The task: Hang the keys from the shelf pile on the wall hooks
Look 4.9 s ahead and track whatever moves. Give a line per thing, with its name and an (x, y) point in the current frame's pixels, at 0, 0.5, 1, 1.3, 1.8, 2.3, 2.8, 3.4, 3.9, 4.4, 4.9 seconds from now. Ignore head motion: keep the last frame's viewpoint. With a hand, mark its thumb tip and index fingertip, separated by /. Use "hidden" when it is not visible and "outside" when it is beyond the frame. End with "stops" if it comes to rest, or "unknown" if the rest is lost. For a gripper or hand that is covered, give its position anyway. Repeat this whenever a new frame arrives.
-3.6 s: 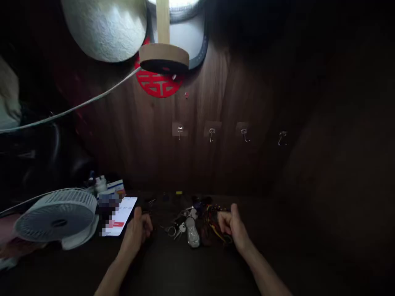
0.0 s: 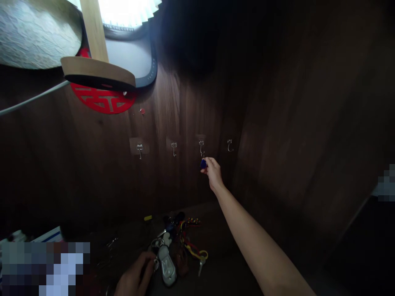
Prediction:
blue fob with metal clasp: (111, 243) (111, 243) (111, 243) (111, 243) (111, 243) (114, 248) (117, 254) (142, 257) (169, 229) (202, 194) (205, 169)
left hand: (155, 263)/(157, 264) (144, 256)/(147, 255) (106, 255)/(107, 248) (94, 256)/(96, 242) (127, 268)/(132, 251) (116, 256)/(122, 244) (126, 252)/(122, 249) (149, 256)/(144, 253) (144, 254)/(147, 250) (134, 254)/(138, 252) (135, 254)/(138, 252)
right hand: (206, 159)/(204, 161) (191, 204)/(191, 206) (162, 265)/(155, 263) (163, 261)/(156, 261) (166, 260)/(157, 261) (166, 259)/(158, 261) (169, 251)/(160, 254) (154, 272)/(149, 271) (177, 230)/(176, 230) (200, 181)/(201, 183) (203, 154)/(204, 157)

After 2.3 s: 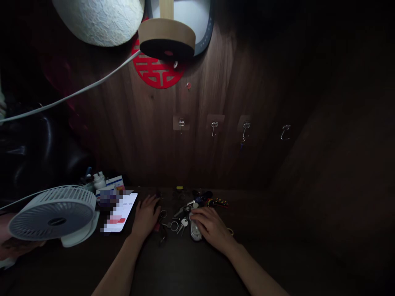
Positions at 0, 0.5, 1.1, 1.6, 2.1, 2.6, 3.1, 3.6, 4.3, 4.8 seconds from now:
blue fob with metal clasp: (157, 199) (160, 204) (177, 212) (202, 200) (240, 178) (248, 154) (240, 153) stops
silver car-shaped fob with keys: (195, 230) (195, 230) (195, 230) (195, 230) (195, 230) (195, 230) (195, 230) (195, 230) (193, 218) (204, 207)
key on yellow-red braided cord: (218, 219) (218, 219) (218, 219) (218, 219) (218, 219) (218, 219) (218, 219) (218, 219) (218, 219) (228, 221)
left hand: (158, 206)/(161, 199) (166, 205)/(163, 202) (183, 214)/(178, 211) (180, 211)/(181, 209) (171, 209)/(174, 208) (172, 209)/(174, 209) (171, 208)/(174, 209) (171, 208)/(173, 207) (148, 198)/(148, 195) (151, 214)/(160, 209)
right hand: (197, 222)/(190, 220) (200, 216)/(192, 215) (186, 226)/(182, 224) (210, 202)/(208, 202) (241, 164)/(241, 167) (249, 137)/(250, 140) (244, 152)/(245, 152) (226, 187)/(227, 185) (188, 231)/(182, 228) (200, 215)/(197, 216)

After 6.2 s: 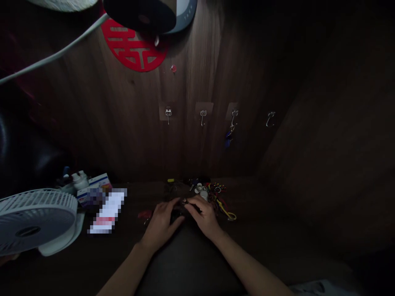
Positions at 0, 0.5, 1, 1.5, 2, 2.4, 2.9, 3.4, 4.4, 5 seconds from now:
keychain with flat red tag: (183, 208) (213, 190) (235, 175) (245, 158) (241, 159) (231, 158) (226, 157) stops
red fob with key ring: (144, 215) (144, 215) (144, 215) (144, 215) (144, 215) (144, 215) (144, 215) (144, 215) (160, 212) (171, 212)
left hand: (179, 214)/(180, 200) (177, 212)/(182, 213) (179, 213)/(183, 214) (181, 213)/(183, 214) (181, 212)/(183, 213) (180, 213)/(183, 214) (179, 216)/(183, 216) (143, 199)/(145, 198) (163, 206)/(164, 202) (167, 210)/(167, 199)
right hand: (187, 205)/(183, 205) (213, 182)/(211, 185) (233, 163)/(229, 166) (242, 130)/(240, 135) (234, 130)/(234, 135) (232, 145)/(233, 144) (220, 176)/(219, 173) (195, 203)/(188, 201) (188, 208)/(180, 208) (177, 214)/(171, 208)

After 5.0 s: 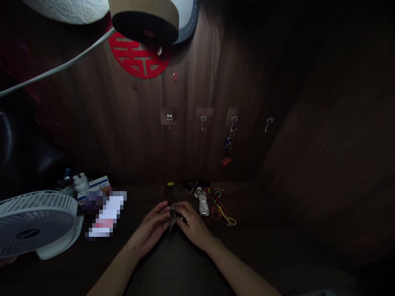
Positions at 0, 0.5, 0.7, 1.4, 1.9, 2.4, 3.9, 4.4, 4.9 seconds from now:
red fob with key ring: (171, 216) (189, 210) (193, 206) (176, 216) (178, 217) (203, 202) (230, 154) (225, 155) (229, 155)
left hand: (167, 214)/(166, 203) (166, 213)/(164, 199) (165, 211)/(163, 198) (168, 214)/(164, 200) (172, 212)/(173, 205) (174, 213)/(175, 207) (174, 213)/(176, 208) (170, 210)/(171, 207) (145, 203)/(144, 201)
right hand: (176, 219)/(170, 212) (190, 200)/(188, 200) (192, 198)/(190, 197) (182, 210)/(180, 209) (183, 208)/(182, 214) (204, 191)/(202, 195) (235, 138)/(234, 141) (233, 156)/(230, 155) (217, 181)/(217, 177)

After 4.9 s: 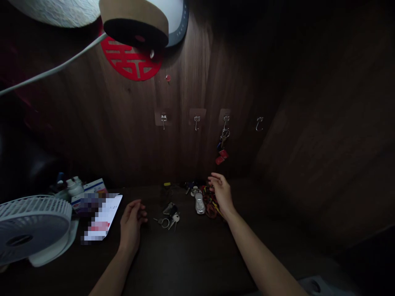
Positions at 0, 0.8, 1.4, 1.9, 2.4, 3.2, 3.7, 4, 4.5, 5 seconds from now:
key on black strap: (168, 209) (168, 214) (160, 211) (165, 216) (183, 202) (199, 154) (196, 141) stops
left hand: (141, 203)/(141, 202) (168, 221)/(172, 213) (161, 211)/(161, 210) (167, 215)/(166, 217) (164, 211)/(166, 209) (163, 209)/(164, 209) stops
right hand: (212, 179)/(211, 175) (180, 214)/(171, 211) (180, 214)/(174, 214) (171, 213)/(171, 219) (182, 200)/(186, 204) (201, 150)/(203, 152) (198, 135)/(200, 137) (197, 139)/(198, 141) (198, 147)/(198, 144) (193, 180)/(190, 179)

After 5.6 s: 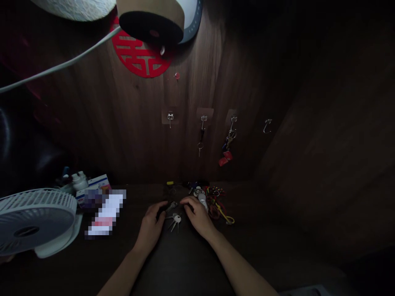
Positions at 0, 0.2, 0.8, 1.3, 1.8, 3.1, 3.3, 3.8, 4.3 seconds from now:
keys with yellow tag: (170, 184) (170, 184) (170, 184) (169, 188) (167, 191) (186, 195) (186, 194) (199, 180) (202, 132)
left hand: (163, 211)/(168, 202) (171, 214)/(171, 200) (162, 208)/(161, 213) (177, 193)/(181, 186) (166, 206)/(170, 204) (183, 194)/(185, 195) (184, 193)/(186, 195) (167, 189)/(170, 185) (169, 192)/(172, 189)
right hand: (186, 206)/(179, 205) (184, 208)/(177, 207) (185, 208)/(178, 208) (192, 203)/(185, 204) (191, 204)/(184, 205) (188, 197)/(185, 196) (188, 196)/(185, 199) (202, 173)/(201, 177) (208, 125)/(208, 130)

